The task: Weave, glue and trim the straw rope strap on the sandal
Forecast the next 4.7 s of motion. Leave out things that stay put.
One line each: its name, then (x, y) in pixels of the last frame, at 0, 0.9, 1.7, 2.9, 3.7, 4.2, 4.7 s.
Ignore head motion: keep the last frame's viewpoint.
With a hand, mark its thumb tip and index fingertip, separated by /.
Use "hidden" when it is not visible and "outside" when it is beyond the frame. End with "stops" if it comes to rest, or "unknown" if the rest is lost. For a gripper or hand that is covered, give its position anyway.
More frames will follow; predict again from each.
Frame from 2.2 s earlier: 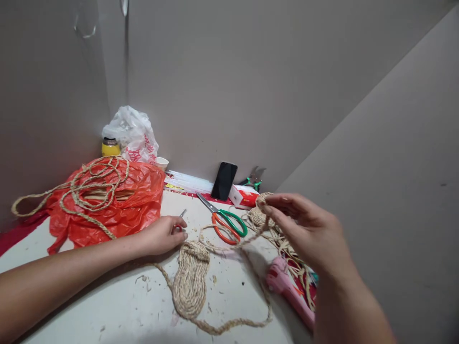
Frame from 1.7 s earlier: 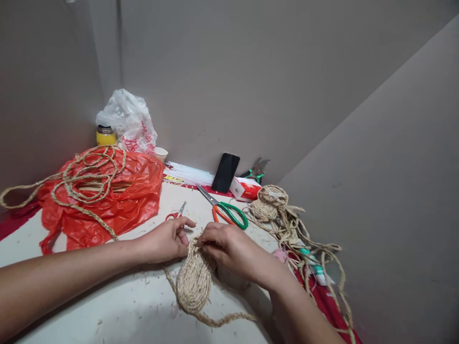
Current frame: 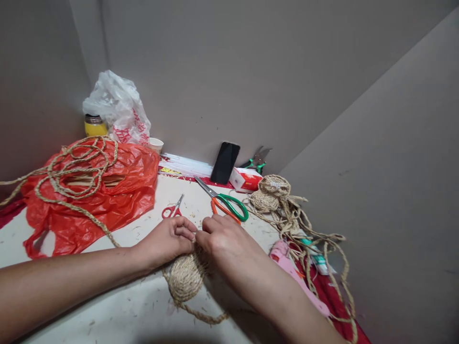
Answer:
woven straw sandal: (186, 273) (189, 270) (184, 265) (180, 215) (183, 214) (187, 230) (198, 236)
long braided straw rope: (212, 319) (211, 320) (211, 322) (219, 265) (223, 263) (228, 268) (233, 267)
left hand: (195, 250)/(196, 234) (200, 246)/(196, 238) (196, 240)/(194, 233) (177, 196)/(171, 190) (177, 195)/(173, 189) (184, 205)/(176, 199) (192, 211)/(188, 184)
right hand: (205, 245)/(204, 254) (209, 238)/(203, 247) (202, 237)/(195, 239) (204, 206)/(218, 209) (207, 207)/(207, 209) (216, 220)/(216, 213) (228, 220)/(221, 213)

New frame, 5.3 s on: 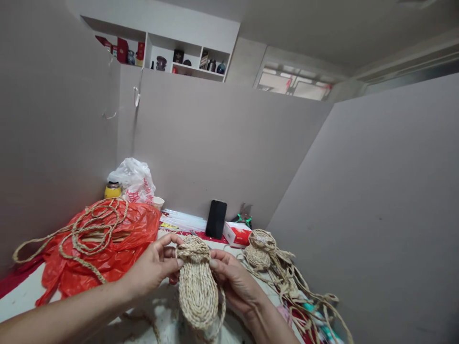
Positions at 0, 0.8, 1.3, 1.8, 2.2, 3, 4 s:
woven straw sandal: (197, 283) (191, 271) (190, 277) (184, 278) (184, 279) (185, 284) (186, 283)
long braided straw rope: (223, 311) (221, 317) (224, 324) (219, 325) (218, 326) (218, 325) (214, 320)
right hand: (209, 263)/(208, 262) (205, 259)/(205, 262) (204, 263)/(204, 265) (202, 267)/(203, 264) (204, 267)/(203, 266) (206, 270)/(204, 279) (208, 259)/(217, 273)

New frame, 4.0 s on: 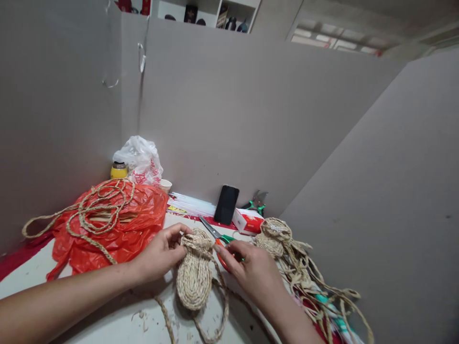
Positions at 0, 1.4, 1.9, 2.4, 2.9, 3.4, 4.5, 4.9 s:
woven straw sandal: (195, 269) (198, 276) (200, 273) (192, 280) (194, 287) (192, 289) stops
long braided straw rope: (226, 311) (214, 343) outside (229, 335) stops
left hand: (190, 253)/(195, 241) (194, 269)/(207, 260) (193, 266)/(198, 267) (195, 258)/(200, 258) (199, 263)/(204, 257) (199, 268)/(203, 263) (198, 263)/(199, 272) (202, 265)/(198, 254)
right hand: (219, 246)/(227, 260) (199, 267)/(198, 276) (199, 259)/(209, 277) (215, 255)/(216, 268) (212, 262)/(204, 259) (204, 261)/(203, 260) (204, 267)/(200, 264) (206, 259)/(205, 249)

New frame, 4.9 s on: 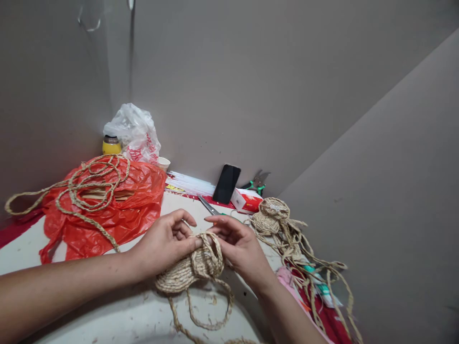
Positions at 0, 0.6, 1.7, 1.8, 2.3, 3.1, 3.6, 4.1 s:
woven straw sandal: (191, 266) (192, 271) (191, 270) (192, 272) (196, 267) (205, 253) (203, 245) (198, 247)
left hand: (202, 242)/(198, 232) (201, 244)/(201, 249) (202, 235)/(199, 240) (202, 234)/(197, 239) (199, 227)/(197, 234) (196, 247)/(193, 252) (191, 249)/(192, 254) (193, 229)/(185, 235)
right hand: (206, 237)/(204, 227) (203, 242)/(202, 244) (206, 245)/(204, 247) (206, 246)/(204, 247) (208, 241)/(206, 244) (210, 230)/(213, 236) (204, 231)/(206, 238) (216, 224)/(216, 224)

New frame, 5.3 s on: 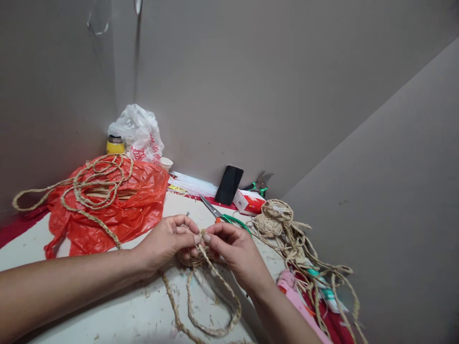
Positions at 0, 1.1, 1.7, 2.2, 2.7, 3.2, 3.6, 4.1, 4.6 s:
woven straw sandal: (195, 251) (199, 250) (201, 249) (202, 259) (203, 270) (197, 275) (190, 279) (187, 279) (189, 273)
long braided straw rope: (237, 304) (237, 304) (244, 300) (244, 305) (249, 316) (245, 320) (240, 335) (238, 333) (229, 319)
left hand: (205, 236)/(196, 235) (201, 234)/(202, 235) (200, 240)/(199, 234) (207, 249)/(210, 244) (201, 261)/(207, 267) (200, 260)/(207, 267) (202, 263)/(206, 265) (200, 259)/(204, 264) (200, 248)/(205, 254)
right hand: (201, 235)/(205, 239) (222, 233)/(222, 235) (240, 230)/(243, 229) (236, 240)/(233, 231) (221, 257)/(211, 245) (216, 257)/(203, 248) (210, 255)/(201, 251) (208, 255)/(204, 262) (216, 245)/(211, 254)

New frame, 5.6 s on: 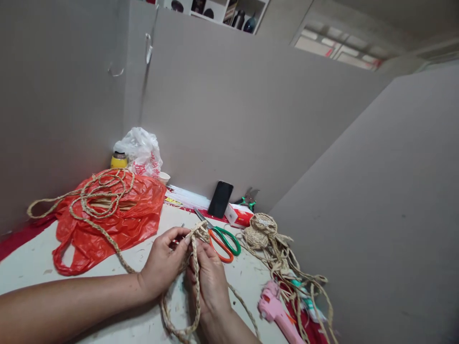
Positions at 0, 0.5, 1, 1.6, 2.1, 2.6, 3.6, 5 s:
woven straw sandal: (196, 244) (189, 248) (185, 253) (180, 232) (179, 236) (177, 237) (179, 239) (182, 252)
long braided straw rope: (197, 301) (201, 301) (201, 301) (194, 279) (203, 284) (204, 283) (203, 275) (206, 290)
left hand: (191, 238)/(193, 235) (193, 243)/(192, 243) (190, 240)/(186, 240) (180, 218)/(177, 219) (181, 220)/(177, 222) (178, 226)/(178, 225) (180, 225)/(175, 226) (186, 234)/(183, 237)
right hand: (196, 239)/(194, 246) (191, 241)/(192, 248) (190, 241)/(191, 253) (188, 242)/(186, 243) (196, 238)/(196, 243) (197, 235)/(199, 241) (195, 237)/(198, 238) (194, 241)/(198, 231)

